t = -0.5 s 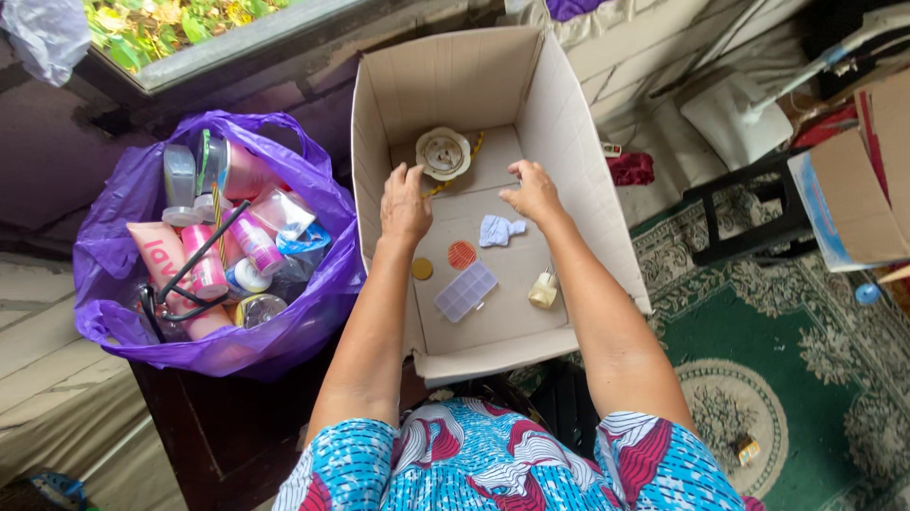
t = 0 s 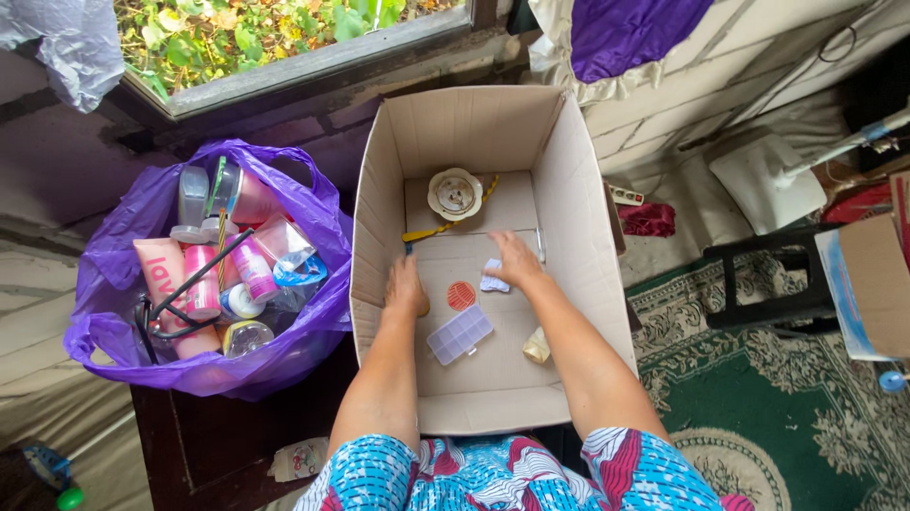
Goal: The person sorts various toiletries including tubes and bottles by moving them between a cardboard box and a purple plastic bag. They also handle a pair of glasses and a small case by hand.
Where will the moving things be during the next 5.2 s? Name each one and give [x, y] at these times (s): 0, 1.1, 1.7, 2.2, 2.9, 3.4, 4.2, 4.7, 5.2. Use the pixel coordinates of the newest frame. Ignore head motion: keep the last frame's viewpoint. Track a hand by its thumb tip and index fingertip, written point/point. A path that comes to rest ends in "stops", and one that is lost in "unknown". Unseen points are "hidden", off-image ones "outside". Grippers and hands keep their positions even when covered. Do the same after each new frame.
round red-orange scrubber brush: [461, 295] [454, 310] [460, 311] [420, 215] [268, 257] stops
translucent plastic compartment case: [459, 335] [459, 335] [459, 335] [459, 335] [459, 335] [459, 335] [459, 335] [441, 339] [424, 250]
left hand: [416, 286]/[413, 254] [422, 308]/[421, 303] [411, 295]/[414, 293] [381, 250]/[375, 236] [221, 288]/[200, 271] [318, 276]/[309, 255] [408, 265]/[395, 235] [408, 274]/[393, 248] [407, 259]/[391, 238]
right hand: [486, 276]/[491, 234] [470, 329]/[454, 291] [468, 326]/[458, 315] [412, 232]/[415, 207] [267, 250]/[259, 216] [378, 250]/[377, 219] [460, 325]/[449, 286] [464, 351]/[450, 318] [433, 282]/[444, 243]

